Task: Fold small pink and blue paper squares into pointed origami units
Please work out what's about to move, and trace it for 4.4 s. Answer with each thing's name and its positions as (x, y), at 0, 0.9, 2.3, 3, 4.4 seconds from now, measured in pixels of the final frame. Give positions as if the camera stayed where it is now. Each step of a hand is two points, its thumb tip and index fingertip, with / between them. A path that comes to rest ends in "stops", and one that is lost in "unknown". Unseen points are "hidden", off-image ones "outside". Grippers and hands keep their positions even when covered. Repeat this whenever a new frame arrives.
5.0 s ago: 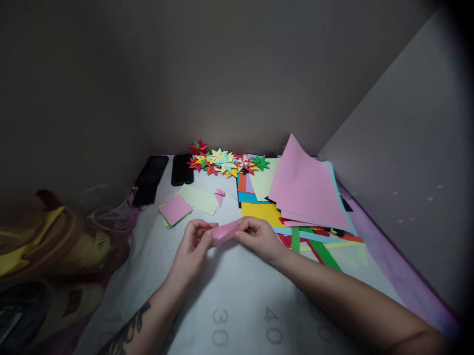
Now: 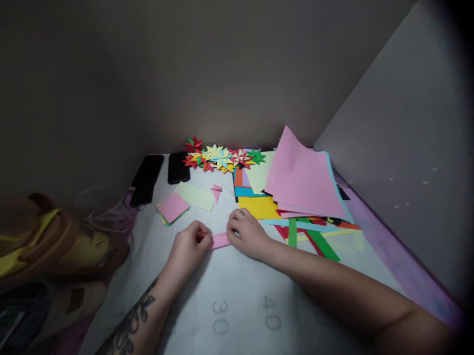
left hand: (209, 238)/(208, 237) (204, 241)/(220, 239) (209, 240)/(209, 221) (216, 252)/(222, 252) (217, 251)/(221, 253)
right hand: (229, 230)/(229, 235) (221, 252)/(210, 253) (229, 245)/(222, 247) (228, 235)/(227, 240) (229, 231)/(230, 226)

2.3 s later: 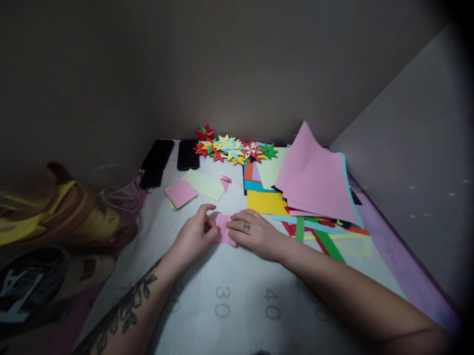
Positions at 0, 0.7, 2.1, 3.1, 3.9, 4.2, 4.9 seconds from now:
left hand: (216, 227)/(217, 209) (222, 240)/(227, 241) (223, 239)/(226, 242) (220, 225)/(221, 230) (220, 224)/(220, 228) (220, 223)/(220, 228) (214, 221)/(219, 221)
right hand: (236, 235)/(228, 236) (235, 225)/(234, 230) (236, 222)/(237, 217) (237, 240)/(225, 240) unknown

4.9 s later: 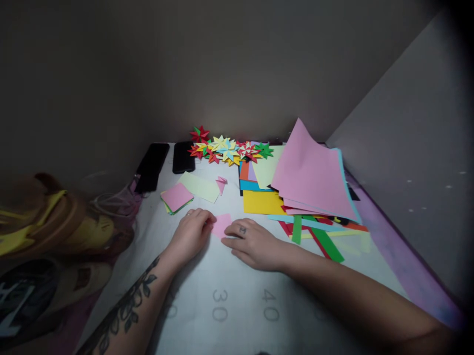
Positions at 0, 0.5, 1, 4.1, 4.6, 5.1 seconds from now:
small pink paper square: (221, 226) (221, 225) (230, 231) (226, 227) stops
left hand: (210, 224)/(215, 223) (206, 217)/(211, 217) (222, 229)/(219, 228) unknown
right hand: (232, 250)/(222, 241) (236, 237)/(228, 235) (231, 230)/(229, 222) (232, 220)/(236, 218) (238, 238)/(227, 238) (242, 242)/(226, 240)

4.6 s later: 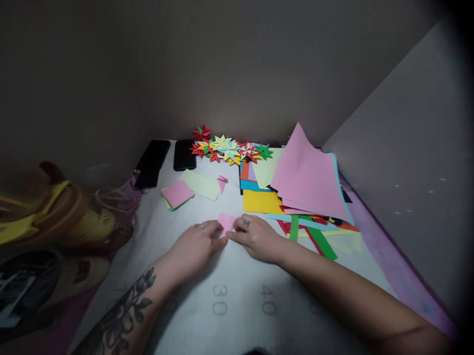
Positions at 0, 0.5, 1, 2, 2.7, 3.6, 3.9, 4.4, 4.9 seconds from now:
left hand: (221, 244)/(228, 240) (214, 239)/(227, 233) (212, 224)/(209, 211) (215, 228)/(225, 218) (223, 225)/(221, 229) (223, 221)/(220, 227) (223, 221)/(220, 226) (219, 219)/(216, 224) (217, 219)/(214, 222)

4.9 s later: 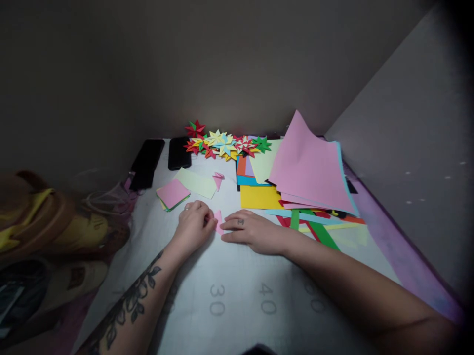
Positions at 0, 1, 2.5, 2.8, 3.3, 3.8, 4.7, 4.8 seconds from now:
left hand: (213, 218)/(211, 221) (211, 220)/(212, 222) (212, 230)/(216, 230) (218, 225)/(214, 223) (221, 223)/(213, 219) (223, 225)/(223, 225) (216, 224)/(217, 223) (216, 225)/(219, 225)
right hand: (234, 237)/(220, 241) (234, 226)/(223, 221) (229, 229)/(228, 230) (228, 223)/(229, 227) (226, 225)/(224, 225) (228, 223)/(227, 222) (231, 222)/(220, 225) (232, 222)/(221, 226)

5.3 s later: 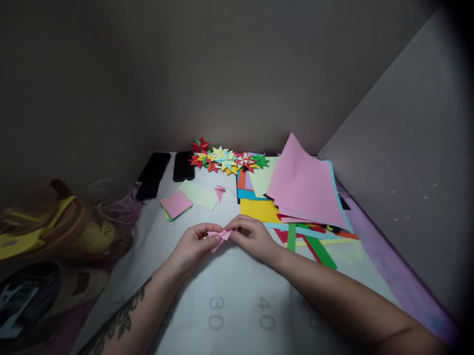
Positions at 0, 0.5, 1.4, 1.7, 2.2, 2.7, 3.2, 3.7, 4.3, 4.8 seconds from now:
small pink paper square: (221, 238) (220, 235) (217, 236) (220, 235) (219, 233) (217, 236) (217, 234) (219, 235) (223, 234) (224, 227)
left hand: (224, 237)/(223, 233) (226, 237)/(224, 233) (227, 240)/(222, 233) (226, 238)/(222, 233) (221, 236)/(215, 226) (224, 240)/(216, 224) (221, 235)/(212, 226) (225, 238)/(218, 230) (217, 234)/(215, 231) (220, 236)/(220, 232)
right hand: (230, 232)/(224, 232) (229, 233)/(227, 233) (227, 235)/(227, 234) (228, 235)/(234, 226) (230, 229)/(237, 223) (228, 237)/(231, 227) (233, 231)/(239, 220) (225, 233)/(233, 240) (234, 232)/(225, 236) (234, 229)/(229, 230)

